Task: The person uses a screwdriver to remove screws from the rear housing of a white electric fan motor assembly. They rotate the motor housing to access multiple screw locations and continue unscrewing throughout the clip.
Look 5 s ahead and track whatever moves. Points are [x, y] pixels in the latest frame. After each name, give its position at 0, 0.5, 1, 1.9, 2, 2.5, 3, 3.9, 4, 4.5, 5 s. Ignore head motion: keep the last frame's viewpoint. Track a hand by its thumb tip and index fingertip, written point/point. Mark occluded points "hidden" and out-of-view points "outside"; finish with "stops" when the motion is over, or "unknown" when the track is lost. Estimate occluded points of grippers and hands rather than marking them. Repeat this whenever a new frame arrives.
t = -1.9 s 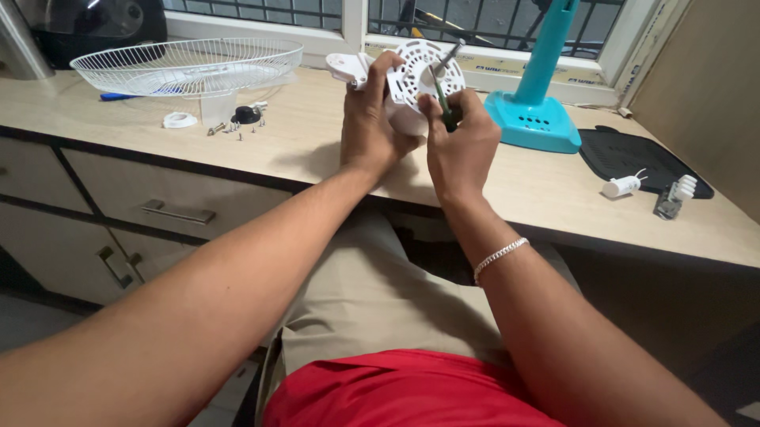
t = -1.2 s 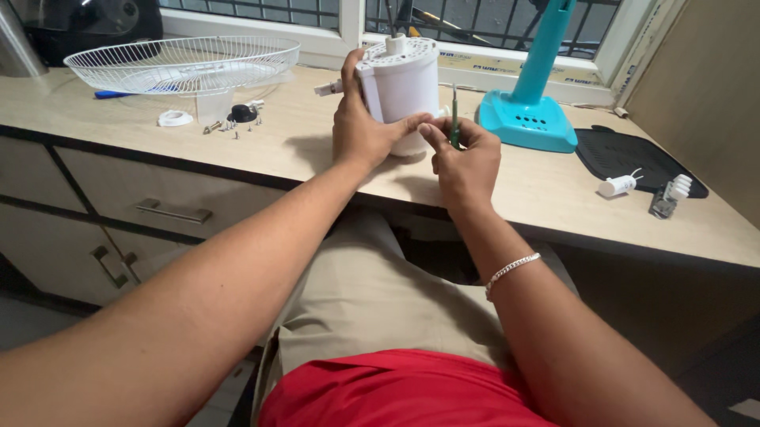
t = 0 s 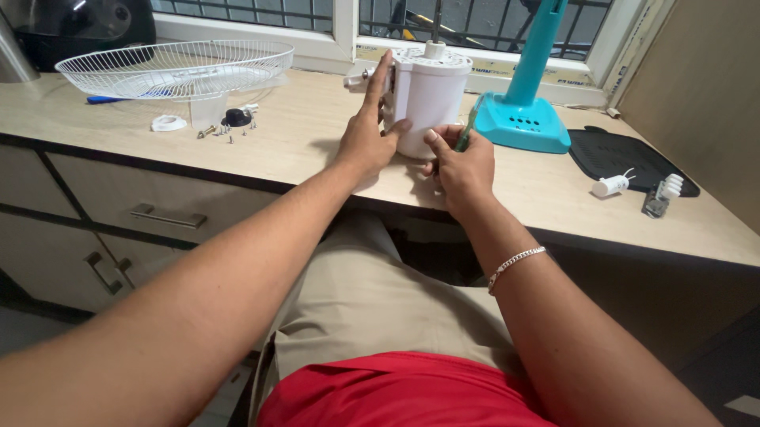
white fan motor housing: [427, 100] [423, 93] [423, 93] [423, 93] [423, 93] [423, 93] [423, 93] [416, 94] [417, 95] [417, 96] [392, 80]
green screwdriver: [464, 135] [462, 136] [464, 135] [460, 130] [458, 129] [457, 131] [483, 128] [485, 123] [481, 124] [470, 128] [447, 125]
left hand: [412, 125]/[384, 54] [400, 108]/[338, 71] [428, 137]/[430, 120] [248, 128]/[245, 123] [229, 132]/[225, 126] [219, 137]/[206, 119] [325, 114]/[300, 113] [430, 135]/[371, 98] [431, 136]/[372, 95] [428, 135]/[376, 80] [428, 127]/[363, 66]
right hand: [428, 132]/[433, 137] [423, 135]/[427, 136] [427, 131]/[426, 132] [427, 134]/[421, 133] [426, 135]/[421, 134] [426, 136]/[420, 135] [452, 128]/[448, 126] [464, 149]/[469, 120] [462, 153]/[467, 121] [448, 158]/[447, 126] [426, 152]/[414, 126]

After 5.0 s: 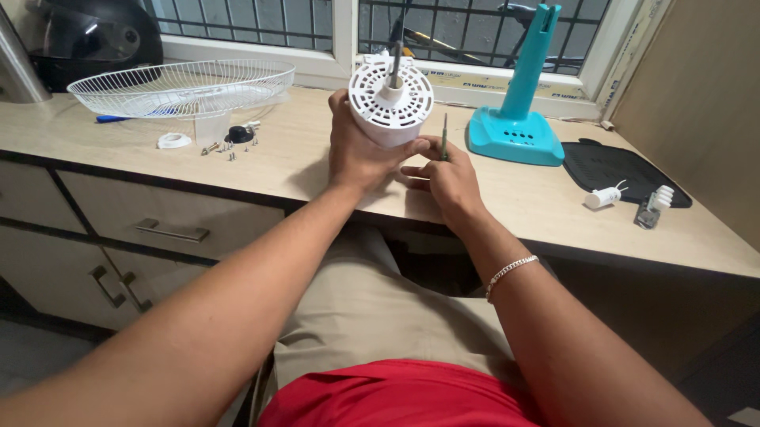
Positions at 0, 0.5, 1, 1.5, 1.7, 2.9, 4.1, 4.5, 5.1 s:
white fan motor housing: [389, 104] [408, 112] [404, 124] [417, 132] [418, 134] [390, 117] [387, 110] stops
green screwdriver: [444, 142] [466, 148] [446, 135] [453, 137] [455, 136] [447, 131] [454, 105] [437, 113] [420, 113]
left hand: [426, 145]/[363, 89] [427, 154]/[385, 75] [415, 155]/[386, 84] [412, 169]/[401, 94] [406, 172]/[403, 99] [367, 102]/[355, 115] [366, 101]/[361, 85] stops
right hand: [425, 168]/[413, 143] [448, 143]/[449, 145] [449, 141]/[444, 139] [452, 143]/[449, 141] [454, 143]/[452, 141] [454, 136]/[446, 130] [429, 107]/[438, 101] [412, 116]/[422, 111] [399, 124]/[412, 108]

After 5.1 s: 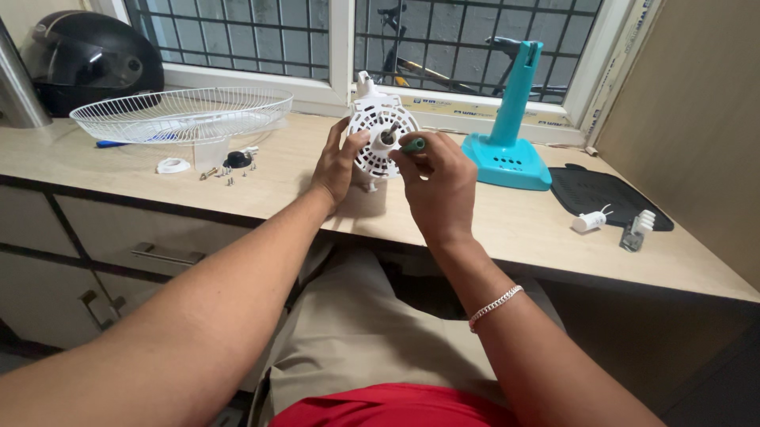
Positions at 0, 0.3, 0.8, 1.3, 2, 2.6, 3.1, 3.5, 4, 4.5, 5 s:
green screwdriver: [411, 145] [412, 146] [412, 145] [418, 138] [417, 129] [418, 127] [419, 124] [411, 127] stops
right hand: [391, 155]/[403, 141] [393, 151]/[411, 128] [394, 145]/[410, 126] [406, 142]/[413, 129] [404, 134]/[417, 110] [407, 136]/[416, 101] [414, 132]/[423, 95] [398, 127]/[408, 97] [397, 134]/[403, 109] [401, 134]/[409, 107] [415, 136]/[412, 106]

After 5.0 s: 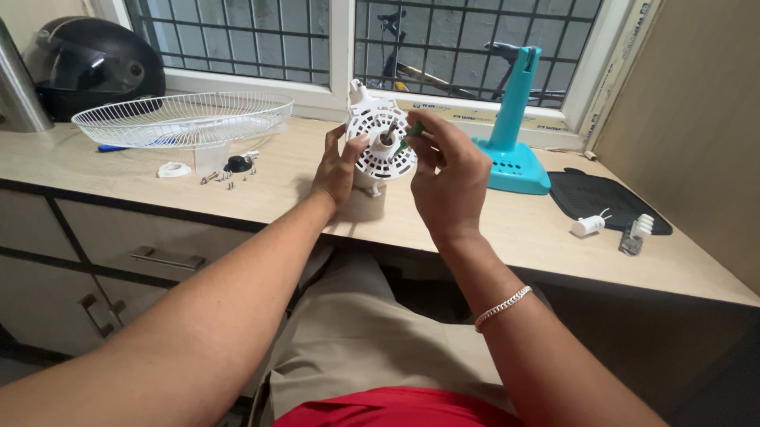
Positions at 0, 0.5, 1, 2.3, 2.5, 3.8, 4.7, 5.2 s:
right hand: [415, 141]/[412, 111] [408, 142]/[406, 115] [412, 143]/[421, 108] [407, 141]/[410, 109] [393, 141]/[406, 113] [393, 140]/[402, 111] [407, 139]/[401, 106] [401, 138]/[396, 106]

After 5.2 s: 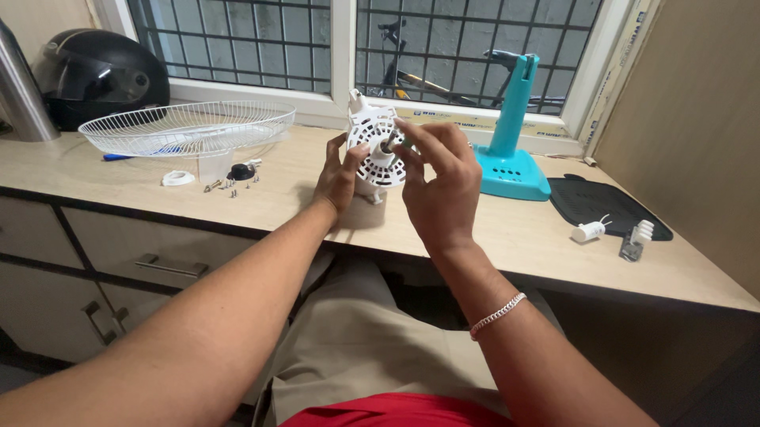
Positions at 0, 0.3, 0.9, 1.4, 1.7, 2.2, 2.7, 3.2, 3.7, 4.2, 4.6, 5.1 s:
green screwdriver: [405, 147] [402, 152] [405, 144] [409, 139] [411, 142] [410, 144] [405, 143] [431, 160] [405, 177] [395, 170] [400, 176] [401, 175]
right hand: [402, 146]/[396, 115] [404, 145]/[400, 115] [411, 148]/[402, 113] [406, 146]/[404, 114] [412, 147]/[404, 110] [409, 151]/[400, 112] [398, 153]/[396, 115] [421, 155]/[425, 147] [392, 172]/[400, 175] [389, 175]/[400, 172] [390, 177]/[401, 173] [386, 183]/[405, 176]

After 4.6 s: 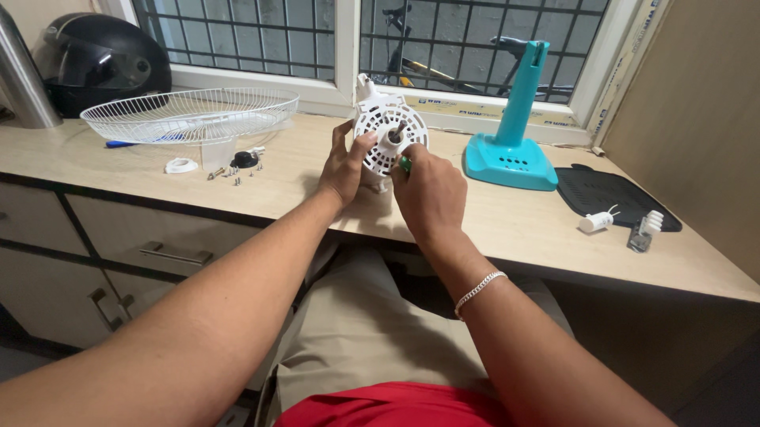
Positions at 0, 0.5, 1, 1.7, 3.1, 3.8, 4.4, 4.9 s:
white fan motor housing: [389, 140] [392, 140] [388, 139] [396, 144] [425, 152] [424, 157] stops
green screwdriver: [404, 164] [405, 162] [450, 156] [477, 184] [465, 183] stops
small metal screw: hidden hidden hidden [444, 167] [432, 169] [227, 168] hidden hidden
left hand: [371, 136]/[356, 122] [372, 137]/[362, 121] [365, 134]/[355, 124] [383, 147]/[358, 121] [419, 180]/[430, 164] [227, 170]/[230, 163] [218, 183]/[218, 172] [260, 155]/[247, 147]
right hand: [394, 165]/[405, 160] [390, 171]/[409, 164] [426, 150]/[439, 150] [449, 166]/[449, 164] [428, 174]/[432, 176] [436, 178]/[444, 164] [435, 177]/[446, 166] [443, 171]/[438, 173]

